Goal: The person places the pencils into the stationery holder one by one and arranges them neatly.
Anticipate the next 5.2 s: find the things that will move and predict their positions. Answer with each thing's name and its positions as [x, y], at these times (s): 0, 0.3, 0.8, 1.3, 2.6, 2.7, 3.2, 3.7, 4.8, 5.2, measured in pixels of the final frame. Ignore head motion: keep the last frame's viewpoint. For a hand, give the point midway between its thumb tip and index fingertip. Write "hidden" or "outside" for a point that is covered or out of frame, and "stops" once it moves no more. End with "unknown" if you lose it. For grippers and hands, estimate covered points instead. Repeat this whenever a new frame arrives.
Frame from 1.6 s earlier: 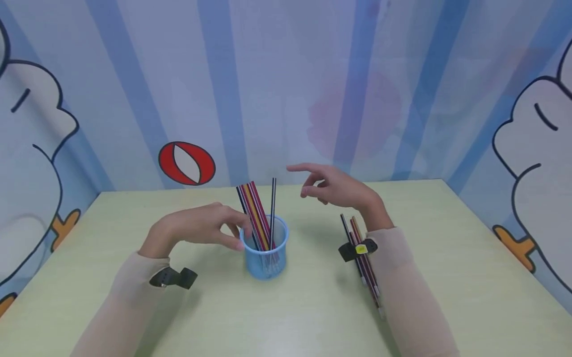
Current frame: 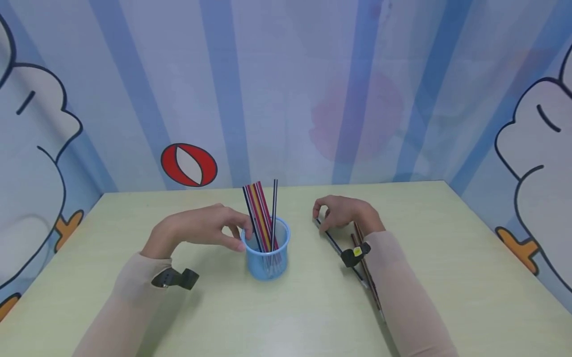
dark blue striped pencil: [341, 253] [328, 241] [319, 213] [307, 187] [269, 223] stops
right hand: [314, 221] [306, 205] [312, 173] [319, 150] [270, 186] [269, 186] [270, 185] [298, 185] [344, 227] [339, 234]

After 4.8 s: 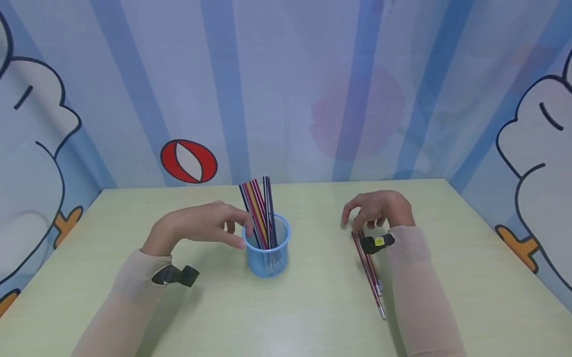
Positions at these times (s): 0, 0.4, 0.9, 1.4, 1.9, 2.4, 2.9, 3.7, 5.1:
red striped pencil: [368, 275] [367, 277] [360, 271] [336, 255] [320, 221] [300, 191] [287, 205] [277, 217] [277, 218]
right hand: [345, 224] [340, 232] [330, 228] [317, 210] [321, 175] [320, 151] [290, 164] [278, 179] [349, 207]

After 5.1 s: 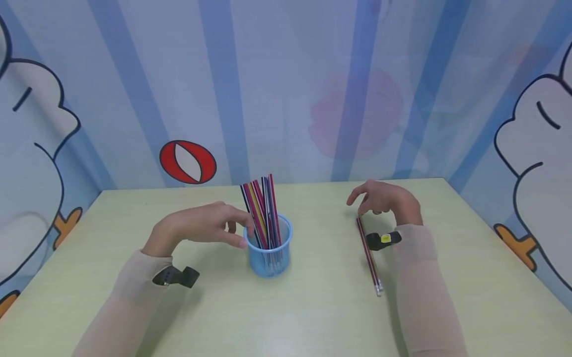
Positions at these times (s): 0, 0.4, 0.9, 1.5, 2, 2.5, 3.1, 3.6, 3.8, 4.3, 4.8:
red striped pencil: [368, 257] [368, 257] [362, 261] [336, 238] [319, 218] [300, 202] [279, 199] [267, 220] stops
right hand: [348, 207] [347, 217] [340, 221] [325, 197] [318, 179] [312, 160] [292, 160] [263, 185] [261, 186] [263, 184] [278, 182]

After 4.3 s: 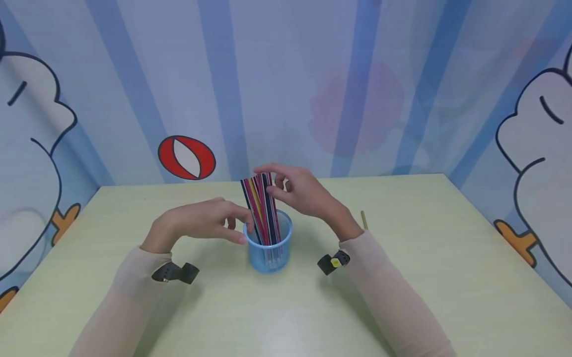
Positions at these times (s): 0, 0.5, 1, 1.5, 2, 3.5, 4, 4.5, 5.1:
yellow pencil: [372, 248] [372, 248] [372, 248] [372, 248] [372, 248] [352, 253] [332, 234] [314, 188] [289, 196]
right hand: [262, 181] [277, 179] [304, 183] [333, 198] [350, 208] [323, 216] [317, 191] [325, 146] [295, 154]

